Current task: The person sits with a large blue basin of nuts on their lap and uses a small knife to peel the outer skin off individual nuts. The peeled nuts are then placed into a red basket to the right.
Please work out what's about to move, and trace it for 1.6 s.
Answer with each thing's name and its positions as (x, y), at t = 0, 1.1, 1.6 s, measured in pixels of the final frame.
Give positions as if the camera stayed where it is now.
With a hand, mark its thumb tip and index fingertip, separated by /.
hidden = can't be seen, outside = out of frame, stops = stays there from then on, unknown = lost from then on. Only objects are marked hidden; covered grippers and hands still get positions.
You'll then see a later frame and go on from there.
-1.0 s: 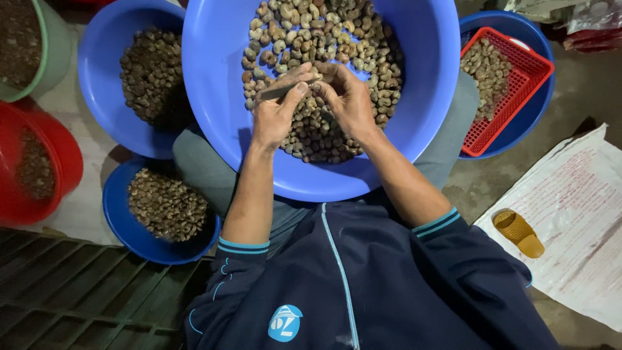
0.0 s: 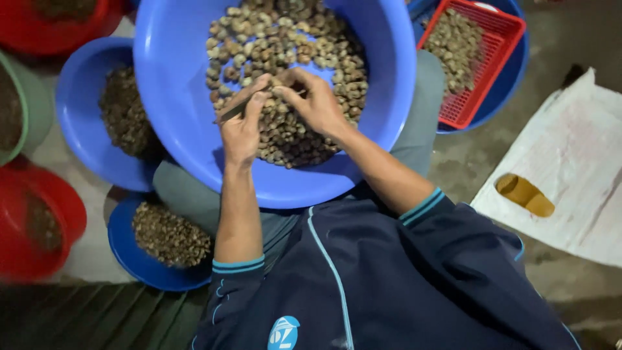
small knife: (238, 108) (233, 97) (220, 98)
left hand: (260, 97)/(262, 84) (252, 89)/(254, 75) (239, 87)/(237, 71)
right hand: (280, 93)/(283, 88) (492, 72)/(498, 63) (287, 50)/(289, 20)

